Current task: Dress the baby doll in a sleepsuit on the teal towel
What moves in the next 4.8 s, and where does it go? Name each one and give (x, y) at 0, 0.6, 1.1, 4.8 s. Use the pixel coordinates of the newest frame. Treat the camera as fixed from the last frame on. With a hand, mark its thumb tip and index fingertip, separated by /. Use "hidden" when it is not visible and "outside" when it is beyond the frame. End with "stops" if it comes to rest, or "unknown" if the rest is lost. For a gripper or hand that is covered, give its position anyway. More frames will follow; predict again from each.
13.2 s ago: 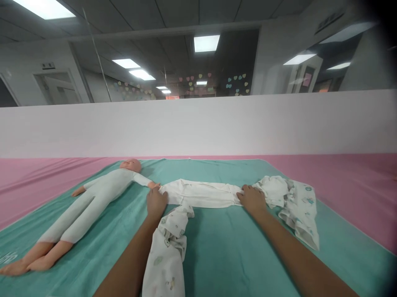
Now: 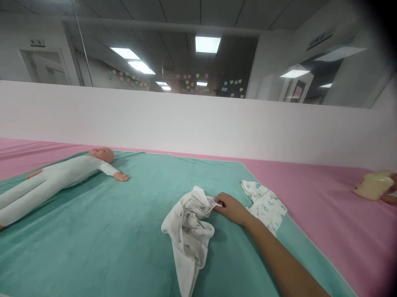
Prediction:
white patterned long-sleeved sleepsuit top: (189, 227) (199, 207) (186, 189) (24, 289)
right hand: (213, 206)/(218, 208) (235, 185)/(232, 186) (260, 182)/(260, 181) (138, 266)/(155, 257)

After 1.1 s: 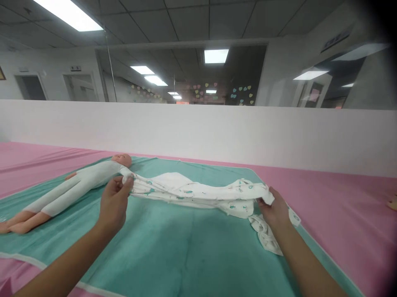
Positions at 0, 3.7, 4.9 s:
white patterned long-sleeved sleepsuit top: (195, 193) (90, 247) (172, 193)
right hand: (269, 189)/(269, 188) (157, 247)/(169, 244) (209, 188)/(212, 190)

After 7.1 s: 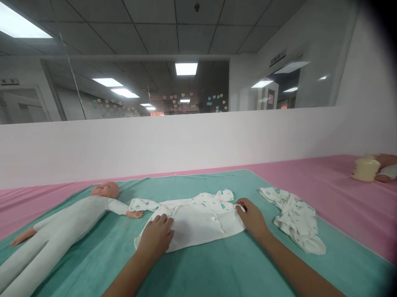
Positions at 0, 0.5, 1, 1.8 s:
left hand: (172, 230)/(174, 227) (161, 218)/(162, 225) unknown
right hand: (240, 207)/(238, 205) (221, 226)/(212, 223) (216, 237)/(208, 228) (216, 237)/(209, 228)

